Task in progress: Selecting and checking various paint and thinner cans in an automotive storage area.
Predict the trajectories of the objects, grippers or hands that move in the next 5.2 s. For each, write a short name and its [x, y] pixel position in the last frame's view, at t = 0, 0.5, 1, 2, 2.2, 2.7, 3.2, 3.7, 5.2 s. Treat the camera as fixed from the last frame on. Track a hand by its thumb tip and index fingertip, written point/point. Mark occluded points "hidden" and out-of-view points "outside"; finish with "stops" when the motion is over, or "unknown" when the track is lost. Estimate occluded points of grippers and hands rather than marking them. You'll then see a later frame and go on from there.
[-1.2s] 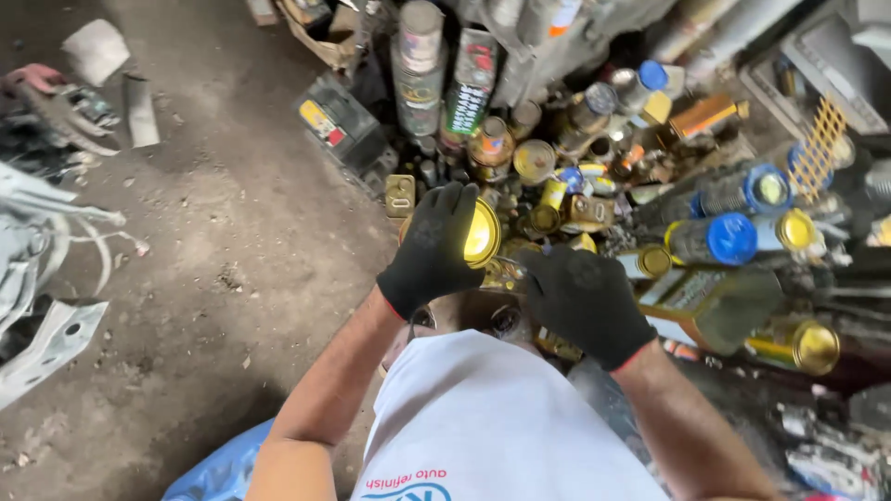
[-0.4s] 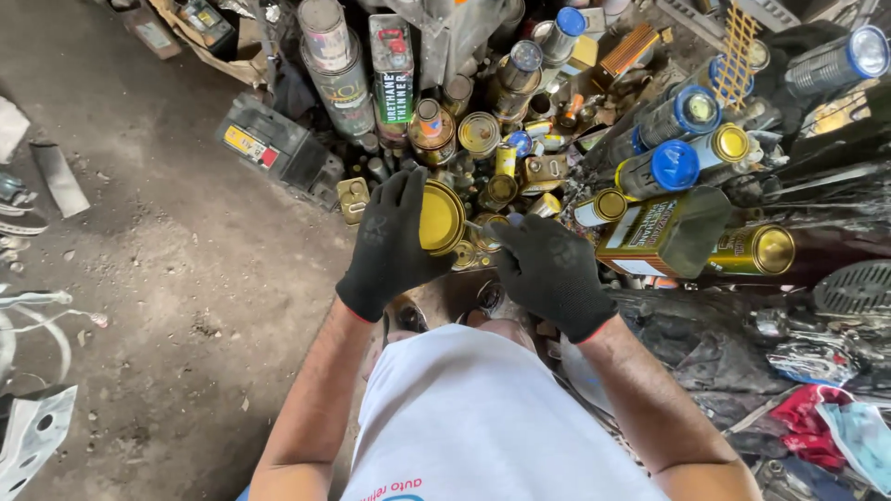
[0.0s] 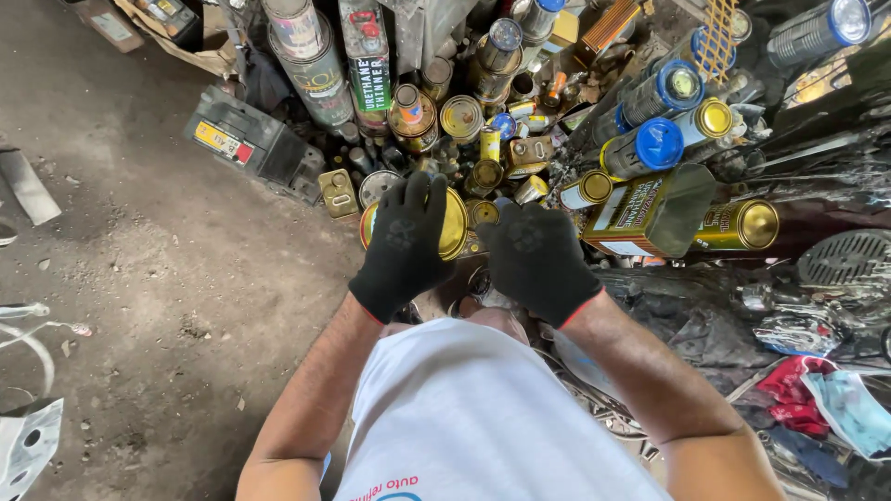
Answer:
small paint can with gold lid: [437, 225] [447, 242] [467, 288] [486, 234] [495, 244] [559, 261] [577, 254] [579, 252] [568, 325]
thin metal prying tool: [478, 247] [491, 272] [502, 293] hidden hidden hidden hidden hidden hidden
left hand: [454, 257]/[440, 174] [464, 272]/[445, 200] [478, 325]/[459, 254] [495, 260]/[487, 195] [507, 271]/[497, 207] [553, 297]/[572, 218] [568, 283]/[596, 216] [560, 274]/[600, 211] [547, 354]/[594, 291]
right hand: [492, 244]/[491, 236] [485, 261]/[486, 251] [509, 295]/[508, 296] [514, 250]/[516, 250] [522, 260]/[519, 248] [576, 281]/[576, 275] [598, 277]/[595, 258] [599, 269]/[601, 248] [595, 336]/[589, 336]

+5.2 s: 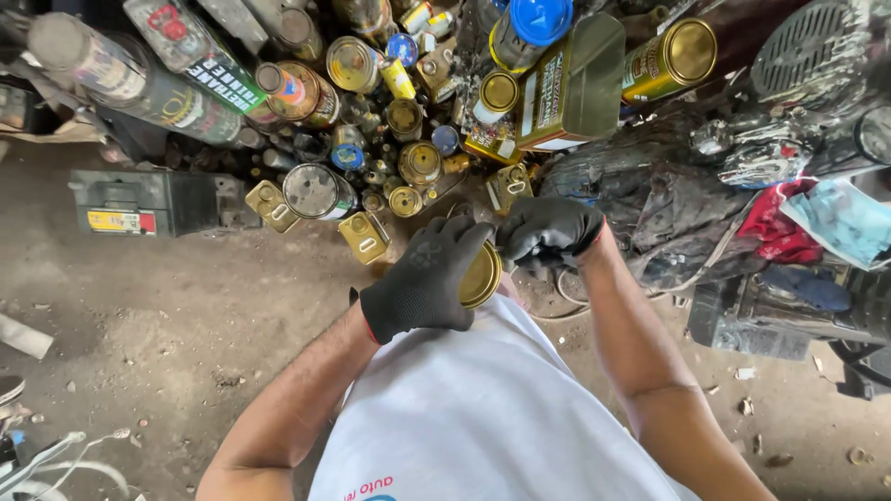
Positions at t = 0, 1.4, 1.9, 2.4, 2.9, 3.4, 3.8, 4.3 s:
small paint can with gold lid: [475, 273] [423, 221] [412, 203] [449, 207] [472, 153] [469, 137] [466, 112] [423, 87]
left hand: [467, 310]/[485, 226] [430, 251]/[418, 178] [412, 218]/[395, 166] [457, 235]/[436, 152] [486, 187]/[442, 102] [491, 171]/[429, 92] [493, 152]/[435, 77] [457, 153]/[401, 7]
right hand: [516, 263]/[513, 264] [462, 242]/[463, 240] [434, 258]/[444, 239] [497, 230]/[493, 236] outside outside [503, 34]/[490, 14] [499, 150]/[454, 44]

